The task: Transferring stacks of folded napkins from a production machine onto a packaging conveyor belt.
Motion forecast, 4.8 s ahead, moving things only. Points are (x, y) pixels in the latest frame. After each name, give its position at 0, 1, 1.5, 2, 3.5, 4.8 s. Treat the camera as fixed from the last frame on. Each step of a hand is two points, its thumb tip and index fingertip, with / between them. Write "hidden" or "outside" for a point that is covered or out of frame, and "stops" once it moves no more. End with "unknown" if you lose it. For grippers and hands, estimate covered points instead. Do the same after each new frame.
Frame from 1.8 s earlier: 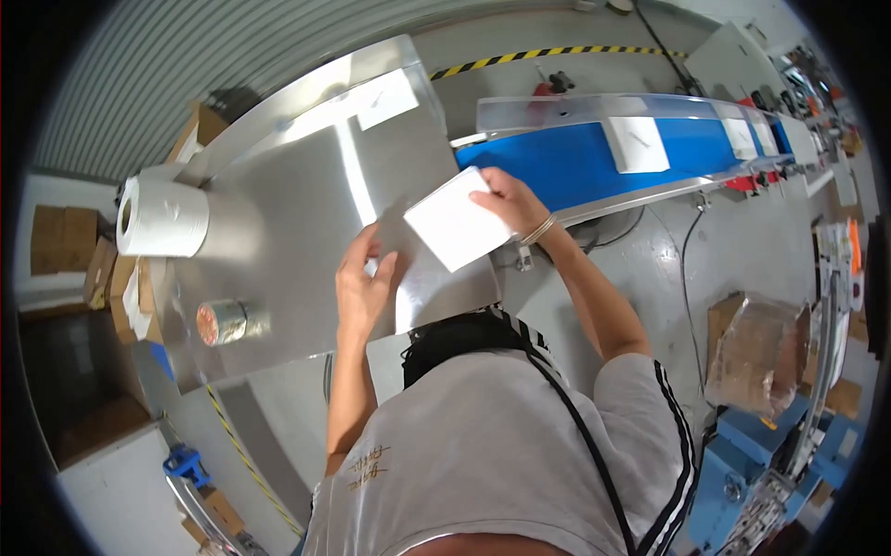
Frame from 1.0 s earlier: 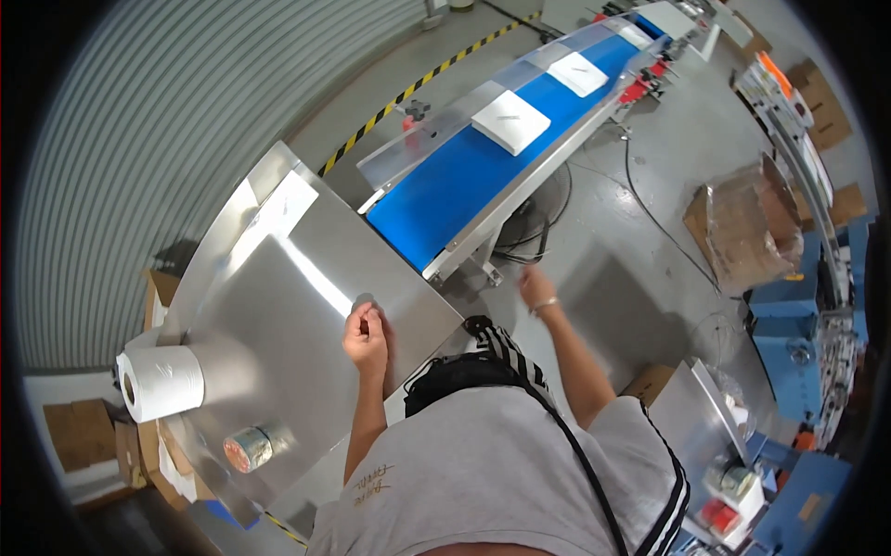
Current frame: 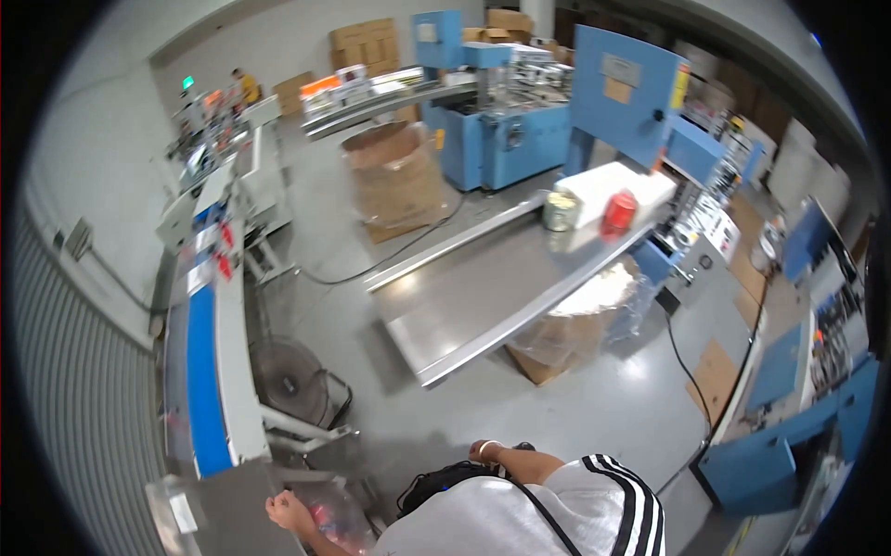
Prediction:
left hand: (280, 493)/(279, 496) (799, 270)/(826, 231) (691, 537)/(748, 546) (622, 326)/(629, 302) (466, 309)/(447, 301) (479, 300)/(472, 299)
right hand: (472, 462)/(472, 459) (602, 485)/(602, 484) (587, 434)/(584, 438) (578, 450)/(577, 450) (597, 216)/(603, 204) (527, 266)/(523, 259)

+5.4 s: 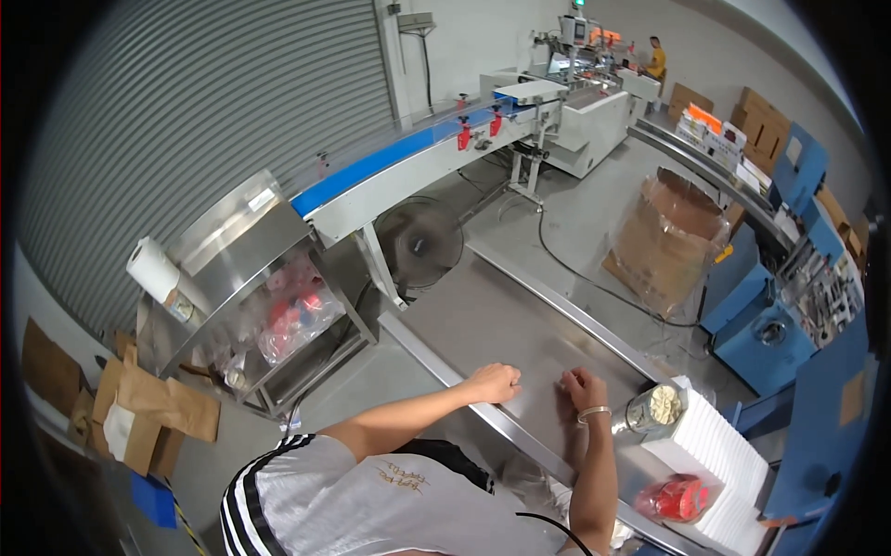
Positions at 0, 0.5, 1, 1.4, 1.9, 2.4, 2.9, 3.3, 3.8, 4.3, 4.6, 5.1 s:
left hand: (518, 389)/(509, 386) (515, 391)/(502, 391) (516, 392)/(504, 392) (511, 388)/(500, 388) (510, 388)/(496, 387) (542, 380)/(548, 380) (547, 396)/(548, 400) (550, 387)/(551, 393) (550, 400)/(546, 397) (555, 390)/(554, 394) (556, 384)/(561, 386) (555, 393)/(553, 395)
right hand: (563, 376)/(567, 377) (561, 381)/(564, 380) (554, 386)/(559, 385) (549, 391)/(552, 395) (540, 391)/(545, 392) (548, 389)/(552, 389) (545, 396)/(552, 398) (547, 394)/(554, 395) (546, 392)/(551, 392) (553, 387)/(556, 392) stops

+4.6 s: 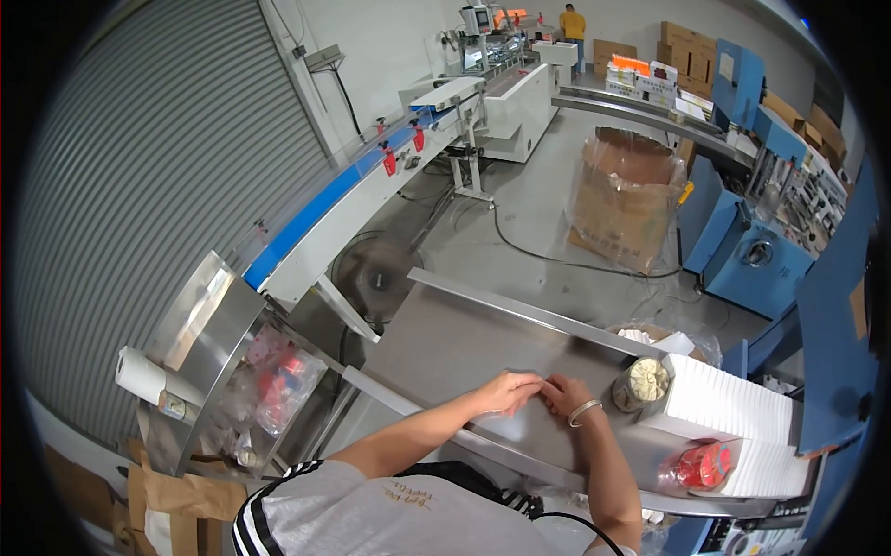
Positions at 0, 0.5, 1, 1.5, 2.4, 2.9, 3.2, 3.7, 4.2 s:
left hand: (538, 387)/(545, 386) (541, 395)/(540, 397) (531, 392)/(537, 392) (520, 387)/(524, 386) (524, 390)/(529, 389) (530, 395)/(534, 395) stops
right hand: (542, 385)/(544, 391) (541, 389)/(547, 392) (532, 386)/(540, 394) (523, 382)/(526, 389) (525, 385)/(531, 387) (536, 391)/(539, 392) stops

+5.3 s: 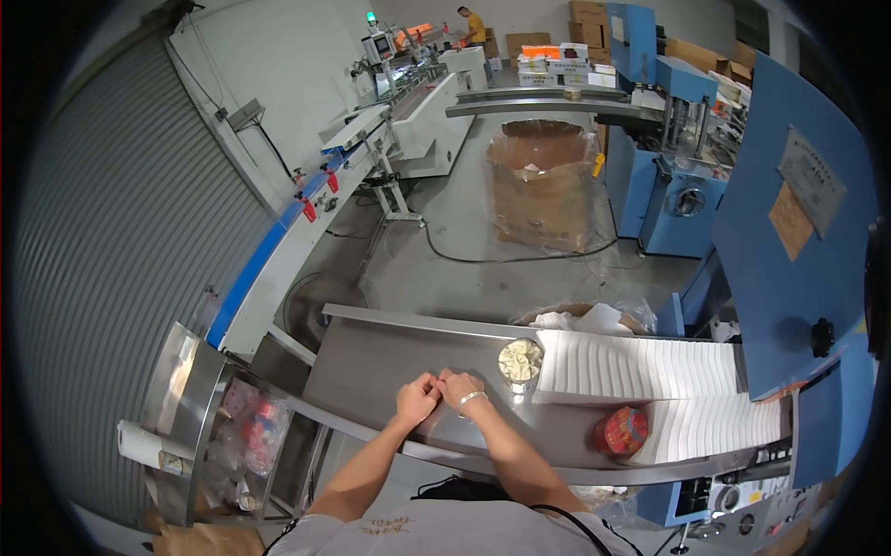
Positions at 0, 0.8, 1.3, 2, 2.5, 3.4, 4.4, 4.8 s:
left hand: (440, 387)/(436, 388) (443, 377)/(438, 382) (450, 372)/(445, 378) (440, 367)/(439, 381) (457, 364)/(456, 367) (535, 354)/(534, 352) (545, 331)/(537, 321) (543, 333)/(541, 327)
right hand: (437, 383)/(444, 381) (456, 369)/(461, 373) (471, 413)/(476, 406) (468, 428)/(471, 422) (517, 450)/(523, 450) (583, 469)/(586, 465) (714, 387)/(715, 386) (725, 348)/(729, 345)

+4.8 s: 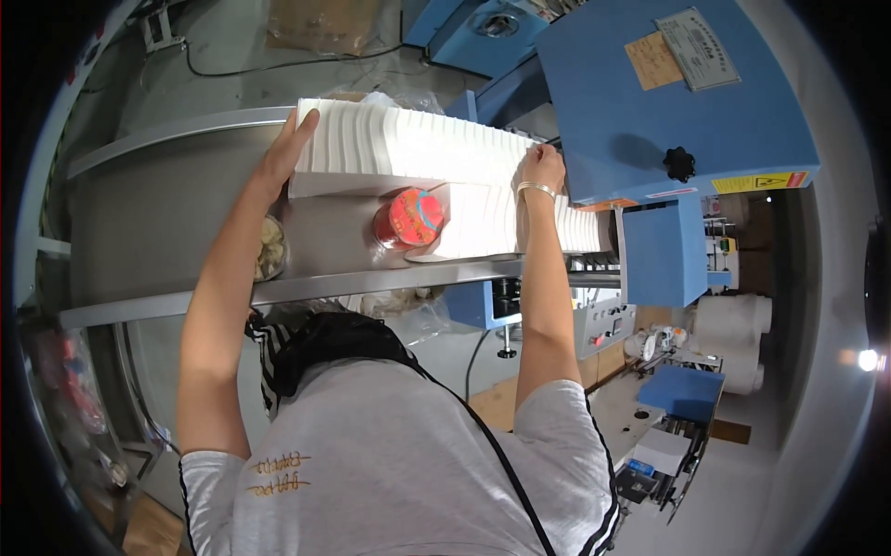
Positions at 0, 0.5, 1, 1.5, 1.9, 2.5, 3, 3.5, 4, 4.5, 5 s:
clear jar of pale yellow pieces: (270, 247) (270, 247) (270, 247) (270, 247) (270, 247) (270, 247) (270, 247) (257, 240) (474, 152) stops
long row of folded white napkins: (412, 147) (412, 147) (412, 147) (417, 149) (415, 150) (263, 152) (242, 173) (266, 167) (263, 169) (240, 170) (137, 222)
right hand: (534, 150)/(538, 149) (537, 148)/(539, 150) (538, 151)/(537, 150) (523, 151)/(527, 154) (509, 150)/(517, 162) (367, 121)/(394, 122) (358, 160)/(389, 166) (245, 262)/(277, 205) (457, 151)/(495, 134) (340, 158)/(364, 179) (241, 171)/(269, 183)

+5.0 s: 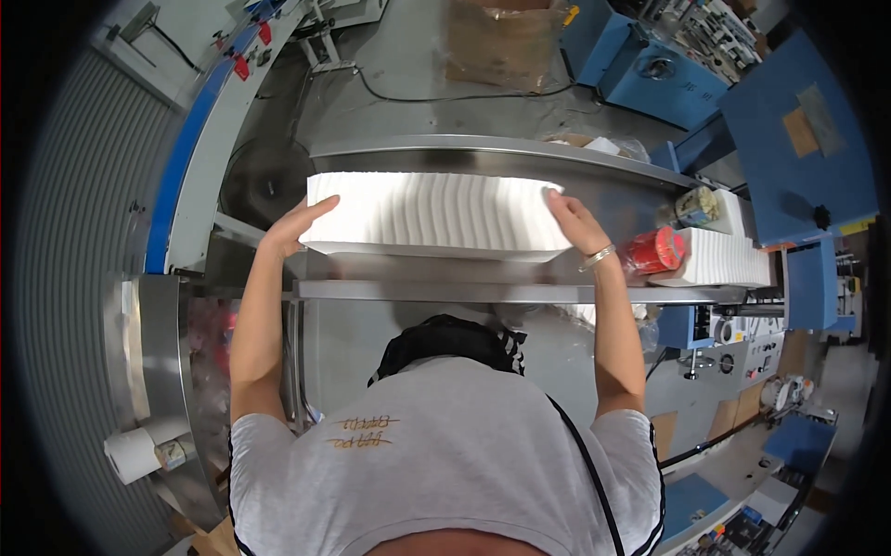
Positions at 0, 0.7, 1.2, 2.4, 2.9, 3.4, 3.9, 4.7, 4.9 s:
long row of folded white napkins: (434, 215) (453, 216) (272, 211) (187, 365) (170, 371) stops
small can with orange lid: (173, 453) (173, 453) (173, 453) (171, 443) (138, 425) stops
small pack of white napkins: hidden hidden hidden hidden hidden (93, 276) (135, 239) (106, 184) (106, 184)
small pack of white napkins: hidden hidden hidden hidden hidden hidden hidden (172, 222) (153, 197)
left hand: (341, 197)/(340, 192) (382, 223)/(376, 214) (203, 285)/(206, 267) (172, 450)/(177, 455) (153, 287)/(134, 303) (159, 298)/(149, 292) (158, 305)/(147, 306) stops
right hand: (549, 194)/(550, 207) (508, 225)/(522, 210) (304, 191)/(313, 161) (146, 318)/(152, 312) (147, 284)/(156, 291) (161, 277)/(151, 278) (160, 225)/(172, 219) (166, 216)/(174, 205) (160, 241)/(148, 236)

